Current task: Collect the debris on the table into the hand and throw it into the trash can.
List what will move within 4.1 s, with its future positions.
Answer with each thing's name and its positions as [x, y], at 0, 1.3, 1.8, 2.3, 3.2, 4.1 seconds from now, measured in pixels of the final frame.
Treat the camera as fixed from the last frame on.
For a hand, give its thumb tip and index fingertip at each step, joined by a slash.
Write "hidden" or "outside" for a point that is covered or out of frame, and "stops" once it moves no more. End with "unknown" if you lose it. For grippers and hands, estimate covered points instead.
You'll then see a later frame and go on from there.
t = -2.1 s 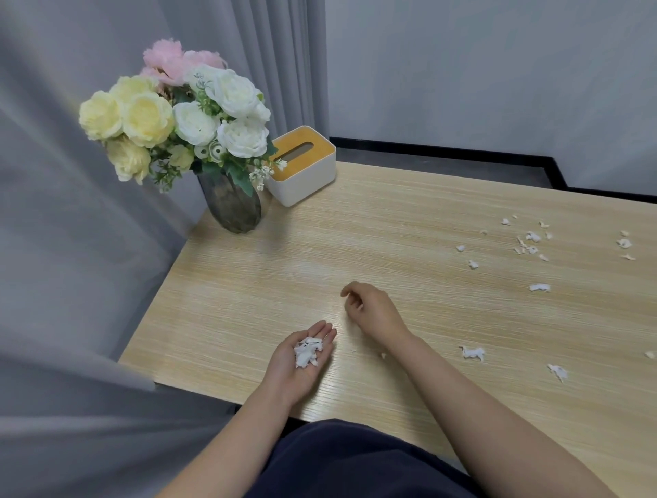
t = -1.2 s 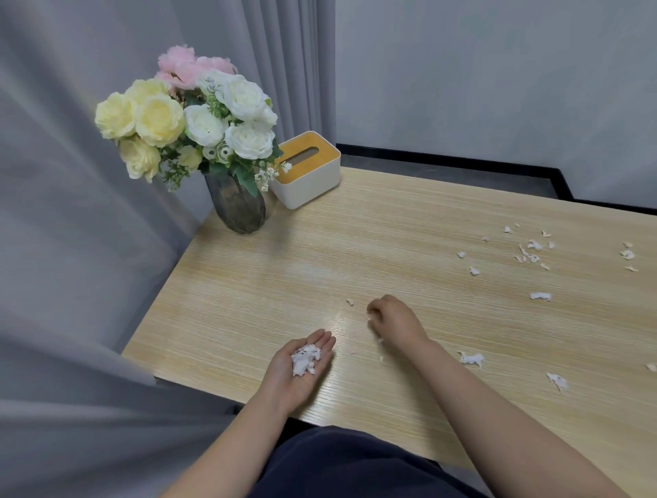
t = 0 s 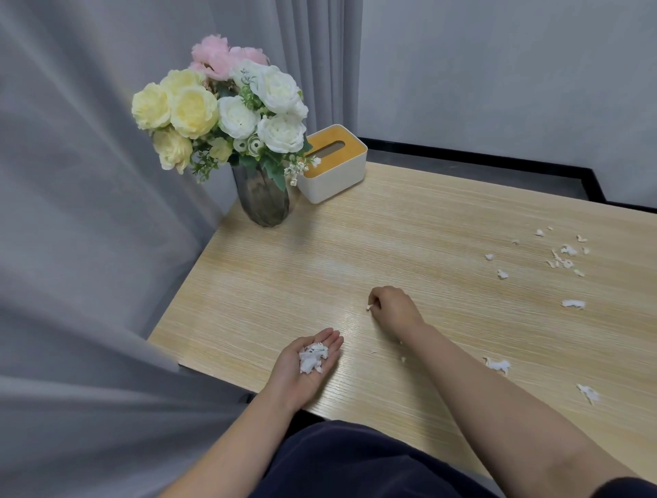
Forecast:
pile of white paper scraps: [313, 357] [338, 365] [334, 366] [333, 369] [330, 378] [323, 375]
tiny white paper shred: [369, 307] [406, 337] [399, 325] hidden hidden hidden
left hand: [320, 341]/[338, 335] [347, 350]/[366, 346] [342, 351]/[361, 346] [343, 352]/[354, 350] [336, 364]/[352, 356] [329, 361]/[346, 353]
right hand: [376, 302]/[371, 302] [409, 335]/[404, 332] [399, 326]/[397, 325] [350, 355]/[343, 348] [380, 349]/[376, 349] [375, 348]/[373, 350]

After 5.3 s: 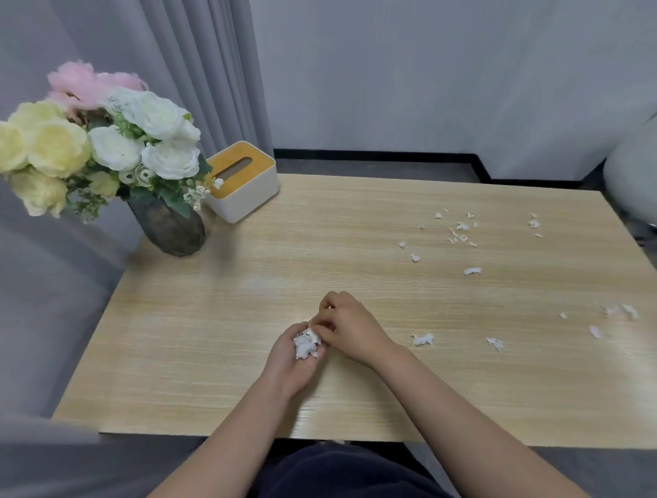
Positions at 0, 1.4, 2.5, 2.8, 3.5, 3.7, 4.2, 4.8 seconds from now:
pile of white paper scraps: [307, 343] [395, 338] [392, 302] [389, 309] [410, 308] [409, 291] [415, 246] [412, 243]
left hand: [311, 324]/[318, 323] [393, 327]/[411, 319] [390, 290]/[405, 280] [386, 295]/[403, 286] [412, 290]/[421, 288] [412, 276]/[423, 270] [415, 234]/[429, 227] [413, 232]/[425, 226]
right hand: [313, 322]/[309, 321] [428, 322]/[421, 322] [412, 331]/[408, 321] [412, 331]/[409, 337] [411, 288]/[403, 290] [419, 271]/[412, 272] [456, 221]/[449, 219] [434, 217]/[439, 212]

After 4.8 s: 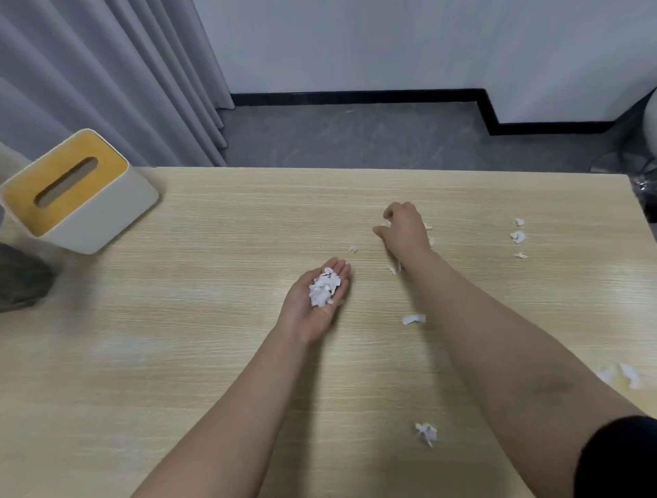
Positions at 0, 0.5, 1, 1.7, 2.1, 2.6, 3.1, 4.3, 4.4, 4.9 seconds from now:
pile of white paper scraps: [324, 287] [329, 291] [342, 301] [345, 296] [345, 306] [337, 319] [327, 334] [293, 339] [294, 338] [306, 350]
small white paper bit: [387, 224] [364, 235] hidden hidden hidden hidden hidden hidden hidden hidden
small white paper bit: [427, 227] [427, 227] [427, 227] [427, 227] [430, 252] hidden hidden hidden hidden hidden
small white paper bit: [321, 278] [321, 278] [321, 278] [321, 278] [321, 278] [321, 278] [321, 278] [329, 281] [336, 280] hidden
left hand: [328, 270]/[345, 261] [333, 275]/[350, 266] [347, 282]/[360, 278] [350, 278]/[370, 275] [347, 288]/[367, 284] [340, 300]/[355, 299] [339, 310]/[344, 306] [295, 316]/[311, 308] [295, 317]/[313, 309] [313, 322]/[328, 309]
right hand: [376, 227]/[387, 218] [358, 235]/[353, 239] [334, 288]/[332, 287] [429, 239]/[422, 219] [440, 251]/[431, 253] [348, 300]/[341, 297] [335, 313]/[318, 310] [333, 278]/[325, 279] [340, 277]/[332, 277] [300, 334]/[291, 335]

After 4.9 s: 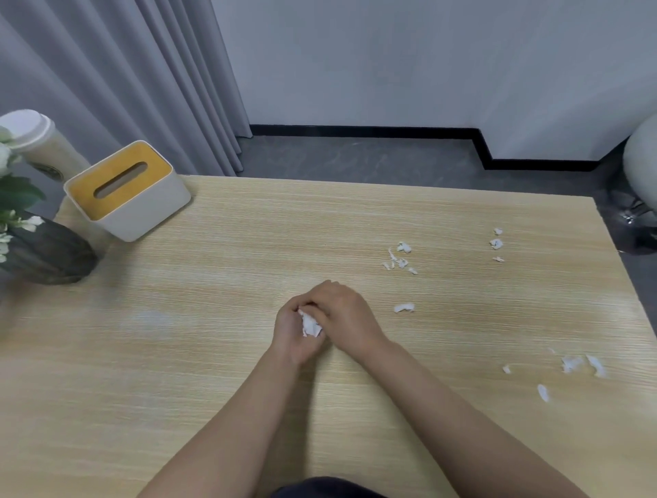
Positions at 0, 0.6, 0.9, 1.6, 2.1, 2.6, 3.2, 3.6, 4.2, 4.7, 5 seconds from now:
pile of white paper scraps: [310, 323] [312, 323] [303, 316] [290, 328] [308, 329] [339, 341] [362, 332] [344, 347] [366, 339] [375, 344] [370, 345]
small clump of white paper shreds: [400, 258] [400, 258] [400, 258] [400, 258] [400, 258] [400, 258] [400, 258] [388, 263] [414, 251] [371, 338] hidden
small white paper bit: [337, 290] [337, 290] [337, 290] [340, 311] hidden hidden hidden hidden hidden hidden hidden
left hand: [316, 301]/[330, 290] [319, 297]/[334, 280] [301, 302]/[319, 285] [288, 315]/[307, 296] [306, 312]/[320, 301] [340, 317]/[350, 311] [360, 321]/[379, 306] [350, 320]/[362, 312] [370, 318]/[381, 310] [382, 318]/[405, 306] [378, 324]/[393, 306]
right hand: [306, 304]/[298, 306] [309, 311]/[300, 309] [363, 277]/[359, 267] [345, 314]/[340, 309] [320, 300]/[318, 298] [336, 324]/[332, 322] [396, 274]/[412, 246] [387, 268]/[391, 254] [413, 252]/[409, 251] [378, 334]/[365, 331] [379, 347]/[373, 346]

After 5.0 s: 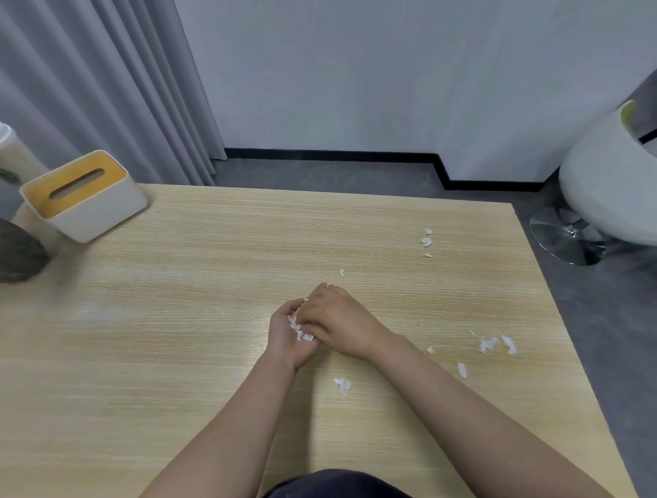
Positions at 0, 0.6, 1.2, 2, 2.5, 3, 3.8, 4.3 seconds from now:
pile of white paper scraps: [301, 328] [294, 312] [282, 312] [306, 335] [304, 350] [289, 364] [314, 361] [317, 364]
white paper strip: [339, 298] [339, 298] [339, 298] [339, 298] [339, 298] [338, 300] [341, 323] hidden
left hand: [308, 307]/[324, 293] [295, 300]/[312, 285] [289, 299]/[302, 284] [300, 322]/[319, 312] [300, 341]/[321, 320] [298, 355]/[306, 325] [320, 344]/[333, 330] [333, 346]/[343, 333]
right hand: [301, 322]/[298, 324] [354, 262]/[351, 255] [349, 276]/[345, 272] [319, 310]/[308, 309] [348, 304]/[343, 299] [347, 317]/[335, 294] [347, 315]/[341, 316] [332, 336]/[317, 338]

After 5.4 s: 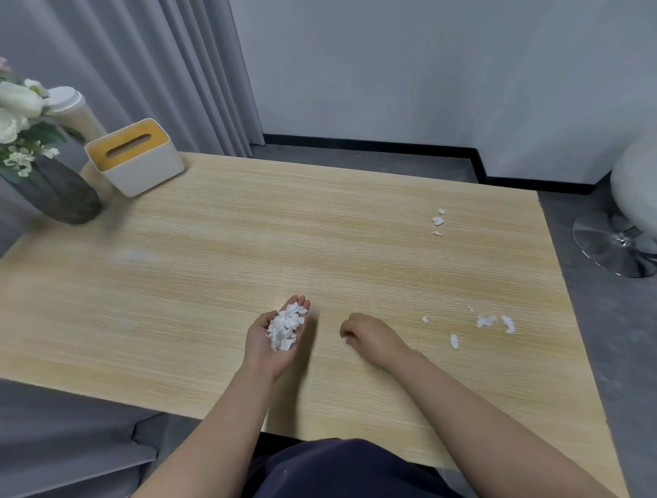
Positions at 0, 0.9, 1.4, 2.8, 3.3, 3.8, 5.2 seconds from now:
pile of white paper scraps: [285, 325] [319, 322] [340, 281] [414, 249] [409, 263] [402, 266] [387, 254]
small white paper wad: [437, 220] [437, 220] [437, 220] [441, 223] [452, 225] [403, 246] hidden
left hand: [287, 318]/[303, 298] [331, 307]/[332, 306] [339, 267]/[363, 256] [415, 238]/[428, 232] [405, 254]/[424, 246] [404, 254]/[417, 247] [386, 240]/[408, 234]
right hand: [348, 334]/[342, 333] [327, 302]/[319, 301] [398, 254]/[395, 256] [445, 222]/[441, 224] [455, 226]/[451, 225] [407, 246]/[400, 243] [436, 235]/[437, 233]

